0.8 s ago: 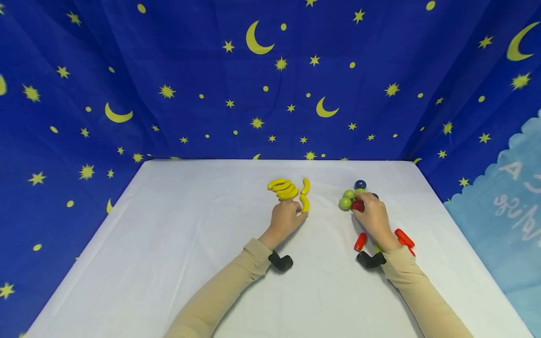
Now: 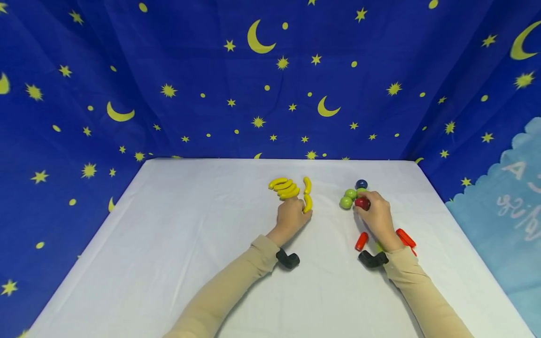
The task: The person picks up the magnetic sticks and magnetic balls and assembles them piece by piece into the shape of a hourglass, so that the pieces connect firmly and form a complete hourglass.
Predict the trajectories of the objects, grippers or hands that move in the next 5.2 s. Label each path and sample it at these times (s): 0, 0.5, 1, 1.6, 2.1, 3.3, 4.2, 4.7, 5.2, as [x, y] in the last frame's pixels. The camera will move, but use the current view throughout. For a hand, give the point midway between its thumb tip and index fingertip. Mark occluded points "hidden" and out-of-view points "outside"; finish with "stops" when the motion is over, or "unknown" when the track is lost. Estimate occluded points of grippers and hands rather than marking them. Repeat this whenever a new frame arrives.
yellow curved magnetic stick: [309, 203] [299, 216] [287, 221] [279, 228] [276, 233] [276, 237] [273, 233] [274, 240] [271, 245]
red magnetic ball: [362, 202] [353, 201] [323, 205] [295, 211] [290, 217] [282, 216] [280, 212] [277, 216] [268, 217]
yellow curved magnetic stick: [308, 184] [308, 184] [308, 184] [308, 184] [308, 184] [312, 188] [296, 212] [291, 215] [282, 215]
left hand: [305, 214] [293, 221] [281, 214] [282, 213] [285, 219] [284, 217] [280, 213] [282, 216] [274, 220]
right hand: [356, 200] [348, 199] [318, 205] [292, 211] [288, 216] [314, 190] [300, 215] [296, 213] [327, 197]

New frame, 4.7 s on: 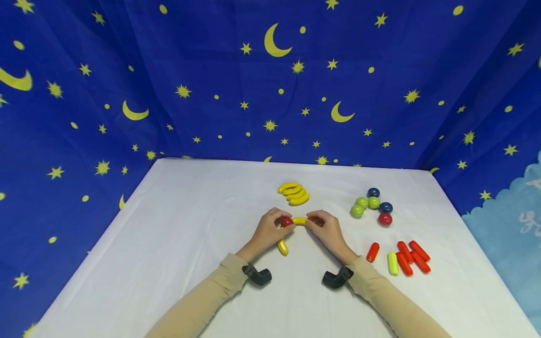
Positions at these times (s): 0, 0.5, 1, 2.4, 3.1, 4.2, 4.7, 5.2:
yellow curved magnetic stick: [282, 246] [279, 251] [278, 252] [298, 257] [298, 254] [299, 257] [300, 253] [301, 252]
red magnetic ball: [287, 222] [277, 222] [276, 222] [281, 245] [281, 243] [280, 249] stops
yellow curved magnetic stick: [300, 221] [291, 221] [289, 221] [282, 222] [280, 221] [277, 224] [271, 245] [271, 246]
green magnetic ball: [357, 211] [352, 211] [347, 212] [294, 218] [291, 216] [286, 218] [274, 217] [275, 218]
yellow curved magnetic stick: [300, 201] [300, 201] [300, 201] [296, 201] [314, 210] [299, 219] [291, 217] [290, 217]
left hand: [291, 222] [282, 225] [281, 221] [285, 221] [284, 220] [287, 217] [279, 219] [283, 216]
right hand: [305, 220] [338, 204] [340, 210] [298, 198] [310, 209] [299, 216] [342, 197] [350, 202]

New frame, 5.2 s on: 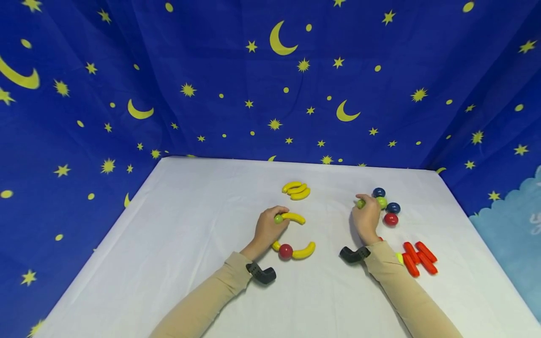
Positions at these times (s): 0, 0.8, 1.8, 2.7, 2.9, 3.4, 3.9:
yellow curved magnetic stick: [305, 252] [306, 249] [305, 251] [323, 235] stops
red magnetic ball: [286, 252] [287, 250] [288, 251] [310, 246] stops
yellow curved magnetic stick: [276, 245] [276, 245] [276, 245] [293, 240] stops
yellow curved magnetic stick: [294, 217] [291, 214] [291, 215] [305, 212] stops
green magnetic ball: [361, 203] [307, 221] [306, 221] [320, 218] stops
red magnetic stick: [380, 249] [380, 249] [380, 249] [380, 249] [379, 247] [377, 241] [344, 211]
right hand: [355, 201] [302, 219] [300, 245] [327, 227] [351, 227] [372, 235] [341, 209]

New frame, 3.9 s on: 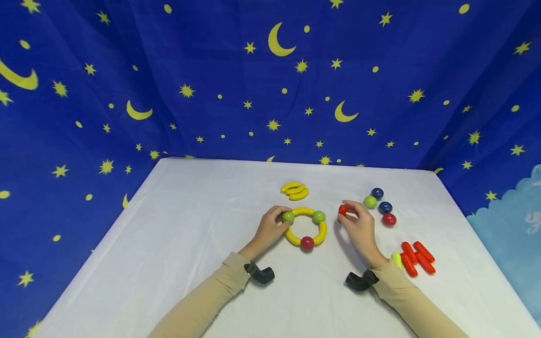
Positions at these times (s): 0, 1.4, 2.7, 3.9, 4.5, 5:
yellow curved magnetic stick: [322, 234] [322, 234] [322, 234] [302, 213] stops
red magnetic ball: [307, 244] [307, 244] [307, 244] [316, 217] [318, 212] [318, 212]
green magnetic ball: [287, 217] [290, 224] [289, 224] [311, 245] [320, 241] [322, 242]
yellow curved magnetic stick: [303, 212] [303, 212] [303, 212] [323, 233] [327, 226] [327, 224]
green magnetic ball: [319, 217] [319, 217] [319, 217] [285, 219] [294, 224] hidden
red magnetic stick: [342, 211] [321, 207] [321, 207] [290, 213] stops
lime green magnetic stick: [396, 260] [395, 257] [323, 238] [320, 204] stops
right hand: [340, 209] [385, 247] [318, 238] [318, 204] [316, 200] [343, 210]

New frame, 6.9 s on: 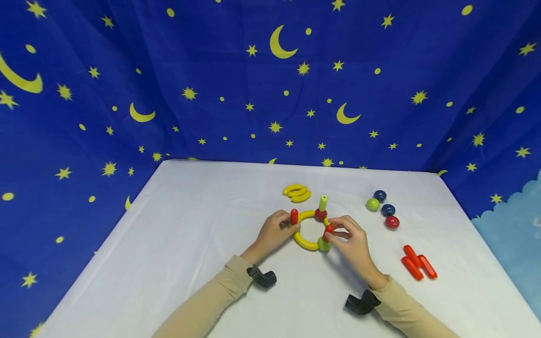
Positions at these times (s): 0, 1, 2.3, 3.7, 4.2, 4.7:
yellow curved magnetic stick: [306, 214] [306, 214] [306, 214] [300, 223] [308, 246] [298, 245]
red magnetic ball: [320, 214] [320, 214] [320, 214] [305, 216] [293, 222] [292, 225]
yellow curved magnetic stick: [304, 242] [304, 242] [304, 242] [321, 249] [328, 238] [327, 241]
green magnetic ball: [324, 244] [324, 244] [324, 244] [335, 232] hidden hidden
green magnetic ball: hidden [296, 228] [296, 228] [304, 245] [319, 245] [316, 249]
red magnetic stick: [294, 217] [294, 217] [294, 217] [311, 230] [317, 229] [315, 233]
lime green magnetic stick: [323, 203] [323, 203] [323, 203] [305, 205] [292, 214] [287, 215]
red magnetic stick: [328, 233] [326, 236] [326, 236] [327, 224] [322, 220] hidden
red magnetic ball: [392, 222] [391, 219] [328, 224] [318, 215] [314, 213] [312, 216]
left hand: [296, 225] [296, 226] [296, 221] [304, 233] [309, 239] [289, 214]
right hand: [326, 228] [379, 211] [323, 225] [325, 226] [318, 214] [315, 217]

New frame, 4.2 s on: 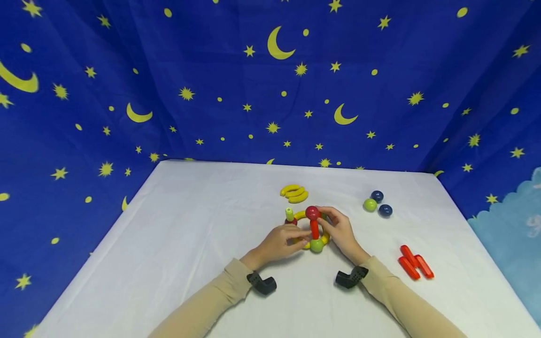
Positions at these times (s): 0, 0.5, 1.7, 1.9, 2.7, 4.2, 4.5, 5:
lime green magnetic stick: [289, 214] [285, 215] [296, 222] stops
red magnetic stick: [424, 267] [424, 267] [424, 267] [424, 267] [427, 260] [308, 202] stops
left hand: [307, 239] [286, 214] [294, 224] stops
right hand: [315, 215] [313, 218] [330, 218] [358, 222] [422, 254] [308, 199] [349, 216] [407, 249]

